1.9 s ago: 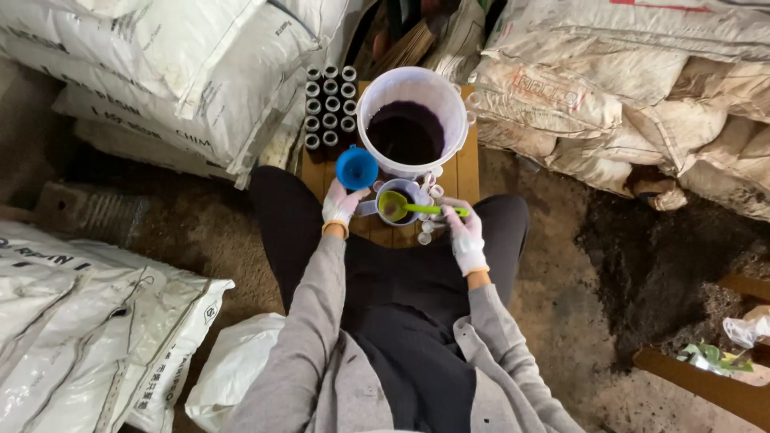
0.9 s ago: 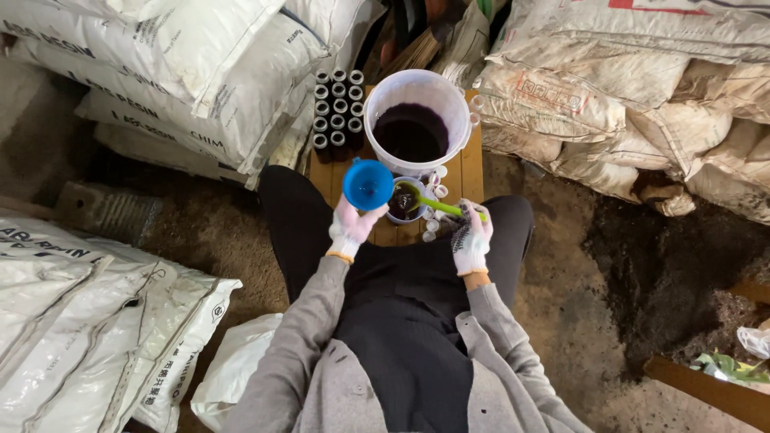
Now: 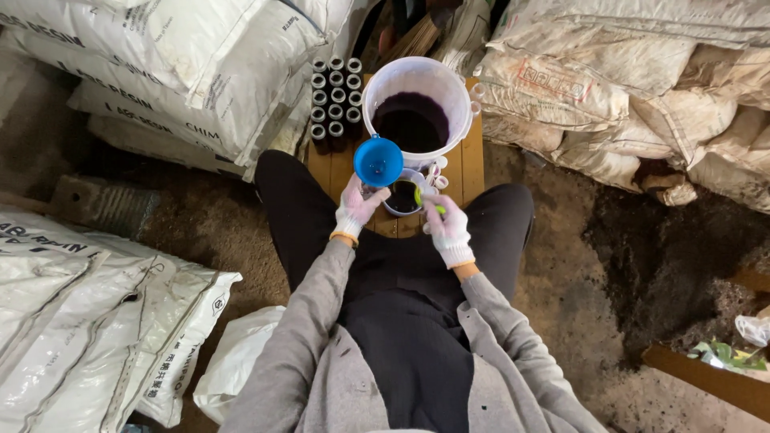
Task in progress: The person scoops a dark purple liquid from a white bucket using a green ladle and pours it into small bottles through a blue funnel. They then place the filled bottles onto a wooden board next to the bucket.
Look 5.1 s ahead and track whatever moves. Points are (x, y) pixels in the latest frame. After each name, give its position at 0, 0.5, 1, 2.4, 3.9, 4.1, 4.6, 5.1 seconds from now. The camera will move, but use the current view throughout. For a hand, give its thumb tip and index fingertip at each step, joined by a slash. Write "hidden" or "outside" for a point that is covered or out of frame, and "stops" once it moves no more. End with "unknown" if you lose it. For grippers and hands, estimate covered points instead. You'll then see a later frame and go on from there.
blue funnel: (378, 161) (380, 158) (374, 168) (384, 168) (392, 177) stops
green ladle: (423, 201) (428, 194) (430, 191) (445, 196) (442, 179) (429, 177) stops
left hand: (389, 188)/(376, 178) (388, 192)/(373, 175) (386, 191)/(370, 176) (390, 193)/(377, 194) (400, 205)/(392, 193) stops
right hand: (427, 201)/(423, 195) (478, 191)/(471, 191) (455, 219)/(450, 210) (497, 188)/(495, 188) (498, 201)/(489, 198) (476, 197)/(469, 194) (458, 219)/(453, 207) (451, 224)/(443, 211)

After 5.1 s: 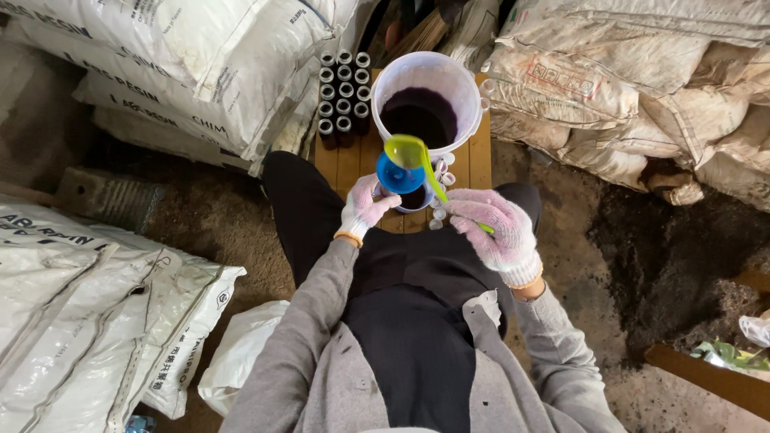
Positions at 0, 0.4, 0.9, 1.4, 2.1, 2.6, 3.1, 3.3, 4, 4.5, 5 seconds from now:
blue funnel: (398, 176) (396, 168) (392, 168) (390, 166) (383, 168) (380, 166) (385, 170) stops
green ladle: (431, 176) (490, 156) (456, 192) (418, 195) (430, 199) (436, 189) (428, 195) (424, 196) (425, 195) (435, 196) (477, 180)
left hand: (401, 198)/(393, 196) (398, 198)/(390, 195) (397, 194)/(386, 192) stops
right hand: (456, 221)/(448, 208) (564, 171)/(565, 168) (465, 189)/(474, 191) (409, 221)/(404, 209) (461, 189)/(454, 187) (472, 202)/(466, 192) (433, 230)/(425, 216) (426, 227)/(421, 214) (430, 216)/(424, 205) (454, 205)/(447, 199) (539, 183)/(526, 184)

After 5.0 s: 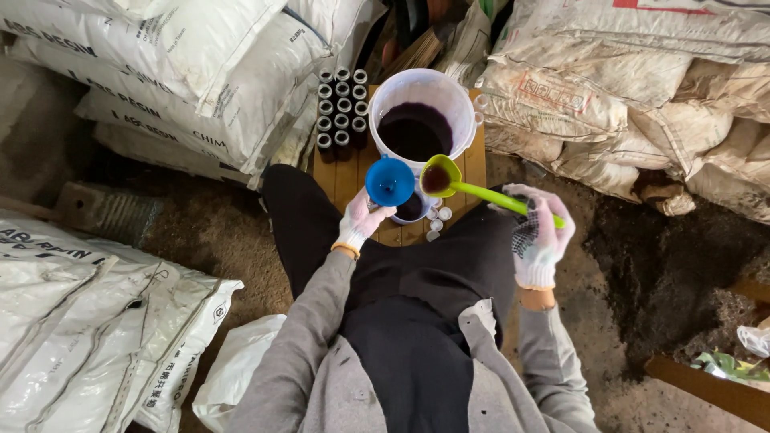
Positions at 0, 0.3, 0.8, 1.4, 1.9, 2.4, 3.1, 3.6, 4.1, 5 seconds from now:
green ladle: (475, 191) (463, 182) (442, 180) (430, 180) (418, 192) (428, 186) (452, 203) (421, 204) (426, 206) (442, 202)
right hand: (535, 194)/(522, 195) (528, 191)/(513, 191) (486, 196)/(471, 192) (460, 205)/(446, 197) (446, 248)/(430, 230) (450, 244)/(438, 225) (472, 210)/(461, 207) (414, 225)/(415, 215) (444, 190)/(442, 190) (459, 227)/(454, 216)

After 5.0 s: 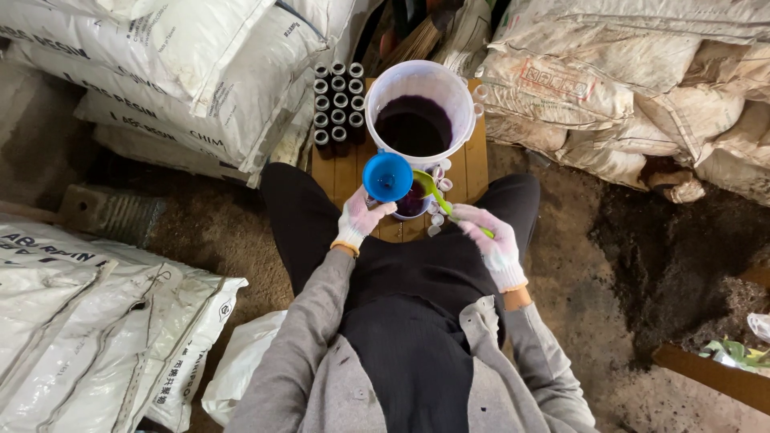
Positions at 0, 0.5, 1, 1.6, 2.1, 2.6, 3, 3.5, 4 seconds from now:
green ladle: (438, 197) (423, 199) (425, 206) (428, 205) (438, 199) (433, 196) (422, 200) (423, 206) (450, 198)
right hand: (455, 222)/(451, 211) (439, 242)/(427, 232) (424, 218)/(422, 208) (442, 217)/(454, 200) (467, 224)/(466, 214) (455, 246)/(444, 232) (434, 236)/(423, 226) (434, 220)/(434, 206) (492, 190)/(488, 191)

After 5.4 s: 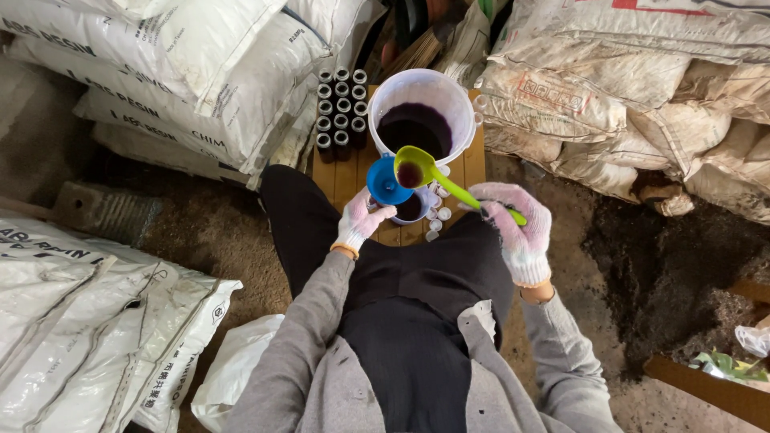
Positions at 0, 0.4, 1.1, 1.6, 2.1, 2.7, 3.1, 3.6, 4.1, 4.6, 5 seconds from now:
green ladle: (446, 183) (419, 185) (415, 180) (426, 176) (463, 190) (426, 203) (419, 207) (428, 203) stops
right hand: (481, 202)/(474, 195) (452, 206)/(442, 198) (444, 229)/(433, 219) (451, 220)/(444, 208) (511, 189)/(506, 191) (429, 221)/(426, 211) (410, 232)/(409, 226) (454, 186)/(452, 187) (472, 200)/(468, 200) (461, 224)/(454, 214) (444, 239)/(434, 226)

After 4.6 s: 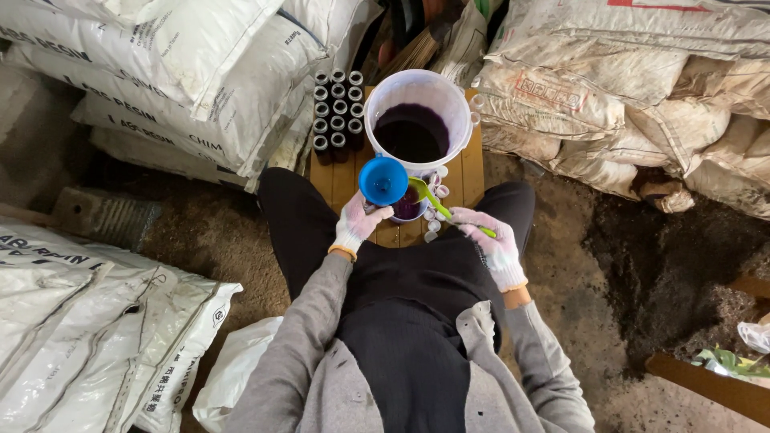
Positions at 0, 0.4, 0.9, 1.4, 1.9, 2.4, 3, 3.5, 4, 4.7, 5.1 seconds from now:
green ladle: (436, 203) (430, 201) (415, 204) (424, 207) (434, 200) (442, 200) (434, 201) (417, 208) (429, 202) (471, 190) (452, 172)
right hand: (458, 224)/(451, 214) (441, 239)/(431, 226) (409, 230)/(408, 222) (438, 187)/(436, 188) (475, 197)/(474, 203) (478, 216)/(476, 214) (453, 233)/(450, 226) (422, 221)/(420, 214) (448, 216)/(442, 210) (534, 193)/(530, 201) (510, 184)/(507, 185)

